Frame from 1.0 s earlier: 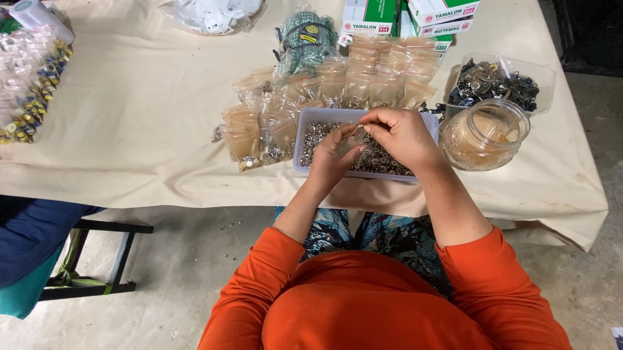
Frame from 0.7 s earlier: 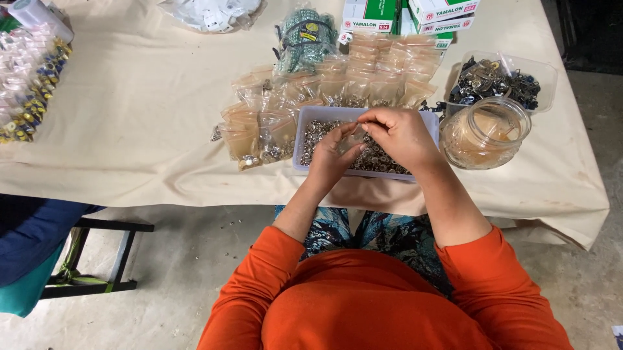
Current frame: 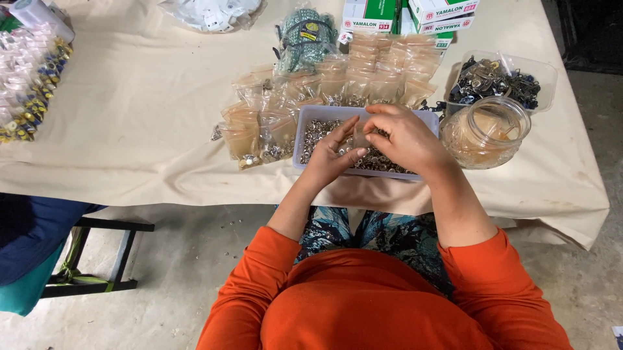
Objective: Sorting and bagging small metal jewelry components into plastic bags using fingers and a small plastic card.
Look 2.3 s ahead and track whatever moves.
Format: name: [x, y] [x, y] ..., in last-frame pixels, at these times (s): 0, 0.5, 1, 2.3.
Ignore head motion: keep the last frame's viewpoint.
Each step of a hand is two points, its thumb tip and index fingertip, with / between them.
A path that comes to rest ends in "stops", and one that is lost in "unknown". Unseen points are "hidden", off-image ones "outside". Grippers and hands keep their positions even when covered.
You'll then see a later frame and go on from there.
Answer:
small clear zip bag of metal parts: [358, 139] [369, 152] [347, 185] [241, 135]
left hand: [366, 152]/[358, 116] [376, 174]/[383, 156] [334, 184]/[341, 181] [222, 147]/[203, 133]
right hand: [371, 136]/[368, 138] [381, 148]/[382, 142] [378, 191]/[371, 180] [496, 127]/[484, 114]

